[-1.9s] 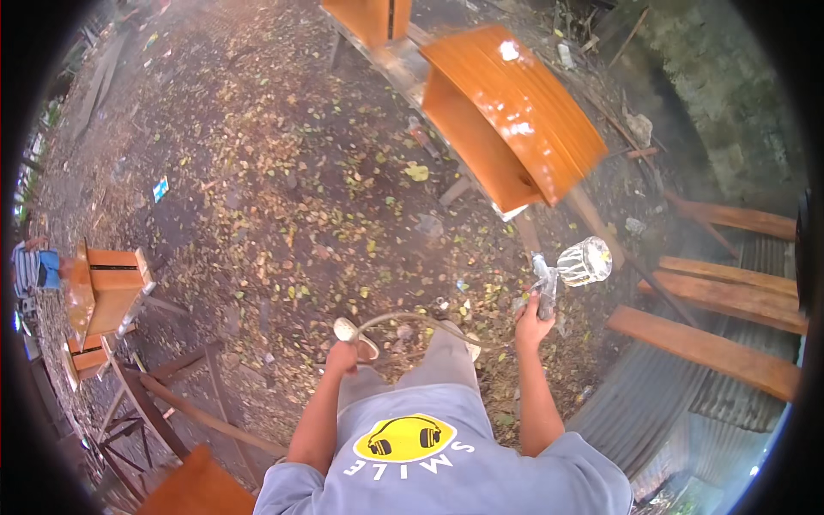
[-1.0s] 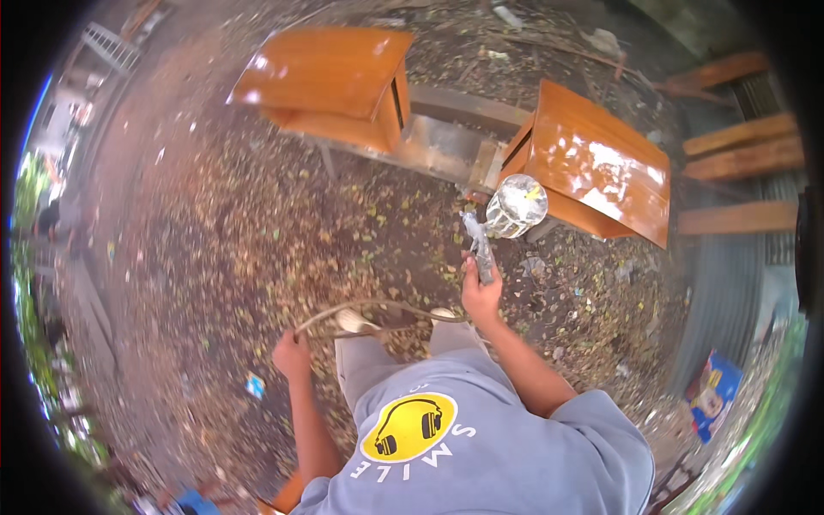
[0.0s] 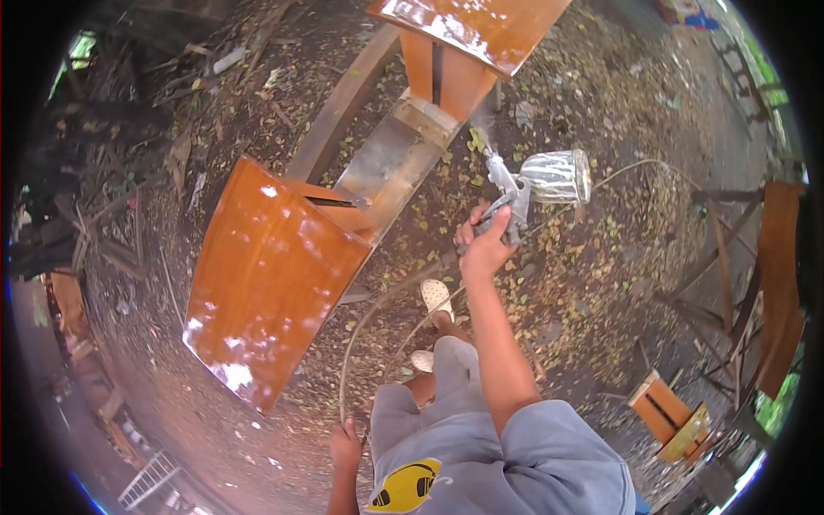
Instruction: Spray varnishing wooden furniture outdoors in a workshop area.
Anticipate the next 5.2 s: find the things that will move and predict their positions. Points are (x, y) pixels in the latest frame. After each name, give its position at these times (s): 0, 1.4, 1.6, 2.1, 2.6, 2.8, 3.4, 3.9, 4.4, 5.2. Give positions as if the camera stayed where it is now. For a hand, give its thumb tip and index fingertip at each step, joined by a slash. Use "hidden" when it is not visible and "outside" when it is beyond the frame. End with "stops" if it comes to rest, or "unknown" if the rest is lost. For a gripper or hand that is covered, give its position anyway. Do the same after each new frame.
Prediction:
silver spray gun with paint cup: (529, 188) (467, 147) (447, 141) (399, 34) (578, 202) (627, 247) (662, 172) (590, 115) (562, 124) (589, 77)
long tan air hose: (367, 315) (336, 351) (350, 328) (364, 294) (406, 327) (447, 334) (514, 298) (483, 203) (477, 198) (483, 169)
left hand: (348, 418)/(346, 427) (341, 404)/(337, 412) (340, 407)/(335, 417) (363, 386)/(355, 395) (369, 394)/(361, 400) (391, 390)/(380, 395) (472, 355)/(459, 357) (465, 269)/(459, 276) (467, 262)/(464, 270) (469, 259)/(462, 264)
right hand: (507, 207)/(485, 209) (437, 159)/(429, 170) (416, 163)/(426, 164) (370, 83)/(389, 69) (534, 233)/(531, 227) (587, 280)/(578, 271) (639, 199)/(627, 197) (577, 138)/(562, 131) (551, 147)/(534, 137) (573, 82)/(563, 77)

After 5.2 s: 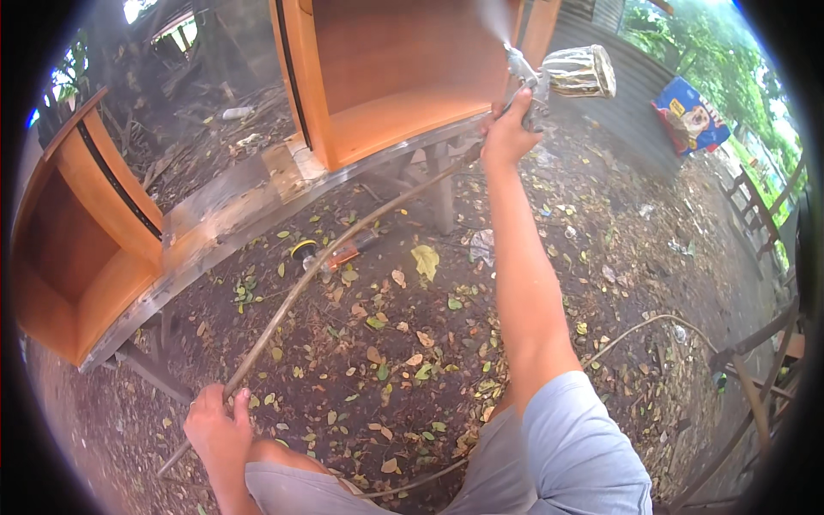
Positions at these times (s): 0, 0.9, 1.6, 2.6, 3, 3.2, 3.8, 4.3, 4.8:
silver spray gun with paint cup: (554, 80) (480, 59) (526, 56) (371, 195) (301, 158) (201, 54) outside (168, 1) (179, 144)
long tan air hose: (332, 247) (299, 282) (269, 316) (285, 379) (314, 369) (310, 375) (273, 398) (190, 413) outside
left hand: (239, 394)/(223, 394) (210, 424)/(200, 425) (240, 419)/(223, 417) (257, 419)/(244, 424) (252, 412)/(244, 426) (216, 422)/(221, 447) outside unknown
right hand: (522, 87)/(510, 94) (465, 94)/(457, 95) (510, 69)/(534, 62) (391, 243)/(378, 240) (318, 210)/(309, 202) (199, 68)/(219, 109) outside/(166, 16) (158, 1)/(157, 25) (166, 160)/(174, 195)

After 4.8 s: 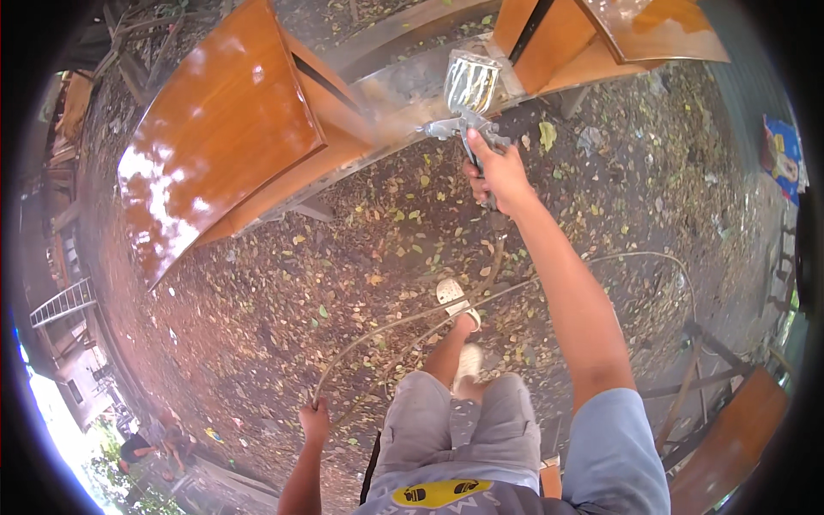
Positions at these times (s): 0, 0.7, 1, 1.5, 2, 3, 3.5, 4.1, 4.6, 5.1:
silver spray gun with paint cup: (470, 109) (439, 9) outside (444, 33) (402, 88) (108, 294) (119, 281) (104, 264) (154, 373) (160, 323)
long tan air hose: (406, 321) (386, 281) (418, 287) (402, 312) (357, 373) (211, 356) (193, 316) (291, 319) stops
left hand: (324, 396)/(325, 409) (325, 395)/(329, 409) (350, 415)/(354, 428) (393, 424)/(397, 436) (368, 440)/(373, 440) (230, 415)/(235, 417) (171, 354)/(175, 354) (153, 325)/(156, 326) (155, 316)/(155, 313) (166, 310)/(158, 292)
right hand: (470, 130)/(474, 153) (455, 29)/(433, 49) (434, 15)/(428, 41) (428, 84)/(426, 87) (393, 189)/(424, 183) (125, 317)/(133, 309) (126, 305)/(126, 296) (108, 266)/(116, 259) (148, 351)/(155, 348) (164, 336)/(157, 333)

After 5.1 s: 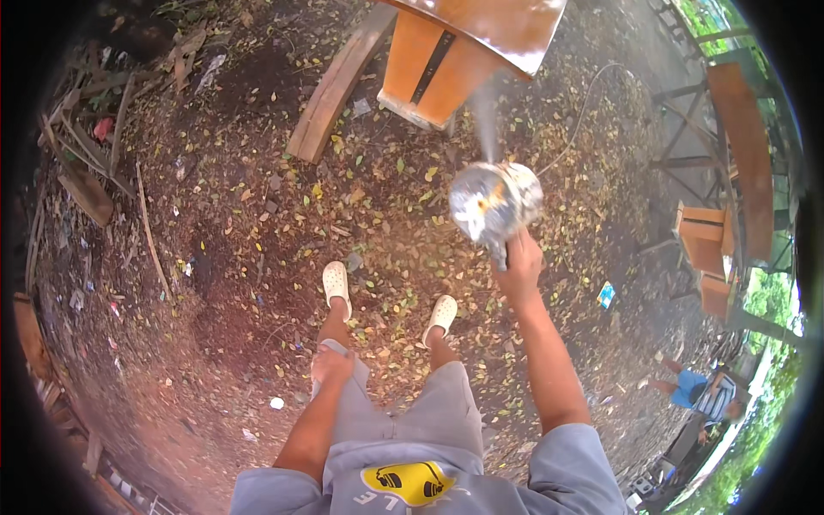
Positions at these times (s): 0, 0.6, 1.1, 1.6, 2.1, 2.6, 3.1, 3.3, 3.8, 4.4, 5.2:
silver spray gun with paint cup: (496, 206) (437, 173) (367, 117) (478, 181) (719, 370) (744, 354) (725, 268) (716, 260) (687, 245) (704, 208) (689, 209)
long tan air hose: (564, 152) (564, 152) (564, 152) (564, 152) (625, 265) (618, 274) (628, 164) (623, 153) (611, 133) (625, 102) (629, 91)
left hand: (353, 353)/(317, 347) (344, 351)/(312, 344) (333, 348)/(301, 335) (331, 342)/(308, 333) (551, 337)/(560, 321) (604, 215)/(597, 208) (647, 135)/(642, 135) (652, 123)/(651, 123) (654, 96)/(654, 92) (662, 71)/(665, 68) (666, 77)/(668, 73)
right hand: (493, 247)/(505, 223) (459, 220)/(458, 185) (402, 173)/(404, 138) (452, 246)/(478, 217) (707, 382)/(705, 371) (739, 346)/(738, 339) (723, 260)/(719, 255) (715, 250)/(711, 245) (687, 234)/(683, 231) (705, 195)/(700, 194) (690, 194)/(686, 192)

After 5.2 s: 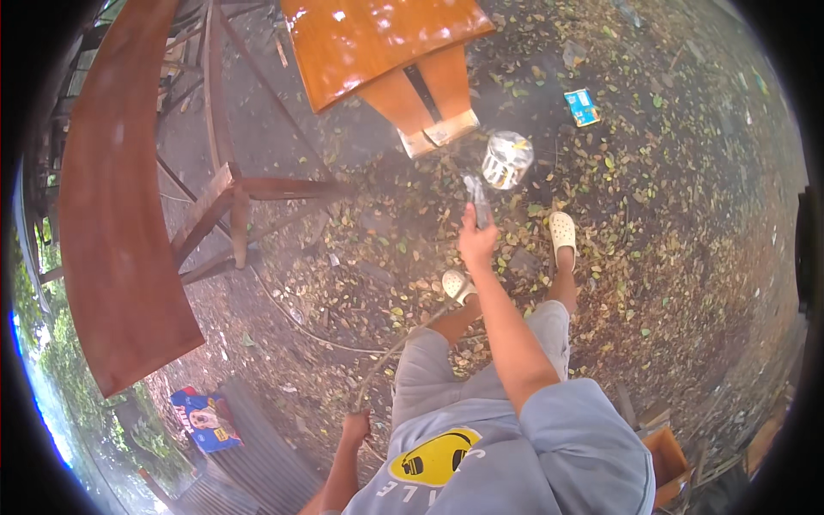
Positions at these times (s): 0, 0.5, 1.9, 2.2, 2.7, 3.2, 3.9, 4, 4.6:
silver spray gun with paint cup: (496, 174) (507, 164) outside outside outside (496, 6) outside outside outside
long tan air hose: (393, 350) (413, 332) (532, 97) (490, 87) (495, 107) (515, 126) (508, 109) (510, 112) (510, 79)
left hand: (367, 408)/(366, 420) (396, 394)/(397, 411) (554, 180)/(541, 195) (546, 147)/(537, 156) (580, 141)/(586, 146) (589, 140)/(592, 142) (568, 120)/(572, 125) (563, 121)/(567, 126) (541, 116)/(539, 127)
right hand: (470, 203)/(469, 207) (481, 216)/(486, 202) outside outside outside (517, 26)/(502, 22) outside outside outside

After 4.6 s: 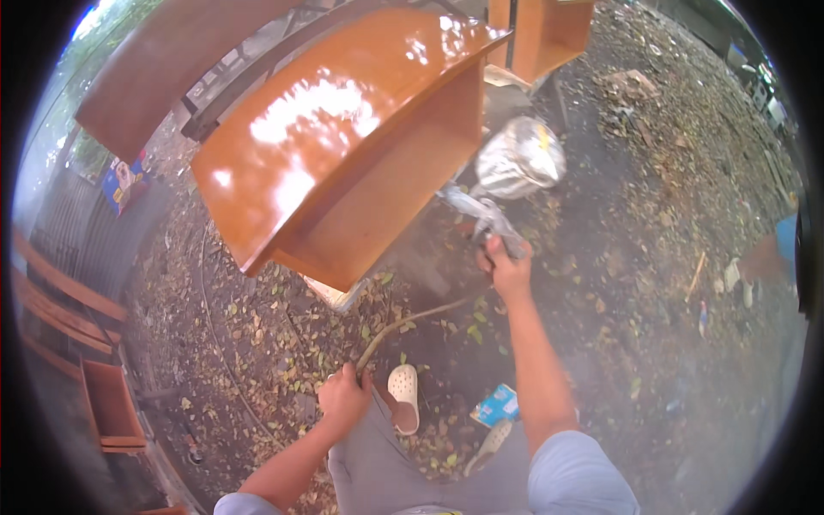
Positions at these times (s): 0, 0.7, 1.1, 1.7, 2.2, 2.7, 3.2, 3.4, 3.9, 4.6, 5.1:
silver spray gun with paint cup: (505, 183) (725, 169) (634, 71) (520, 13) outside (523, 32) (502, 76) (497, 66) outside (459, 42) (517, 3)
long tan air hose: (406, 321) (560, 336) (601, 256) (595, 175) (521, 169) (599, 252) (588, 239) (578, 237) (564, 205) (553, 188) (546, 177)
left hand: (366, 374)/(350, 377) (467, 390)/(444, 406) (552, 332)/(529, 361) (650, 231)/(643, 258) (635, 222)/(632, 250) (647, 316)/(640, 345) (646, 301)/(644, 330) (644, 303)/(640, 331) (633, 281)/(631, 306) (633, 234)/(642, 264) (550, 202)/(545, 231)
right hand: (483, 241)/(476, 235) (746, 213)/(708, 222) (667, 84)/(651, 102) (556, 20)/(552, 33) outside/(488, 0) (539, 37)/(548, 49) (511, 82)/(519, 91) (508, 70)/(516, 80) outside/(506, 11) (466, 46)/(475, 58) (551, 21)/(534, 4)

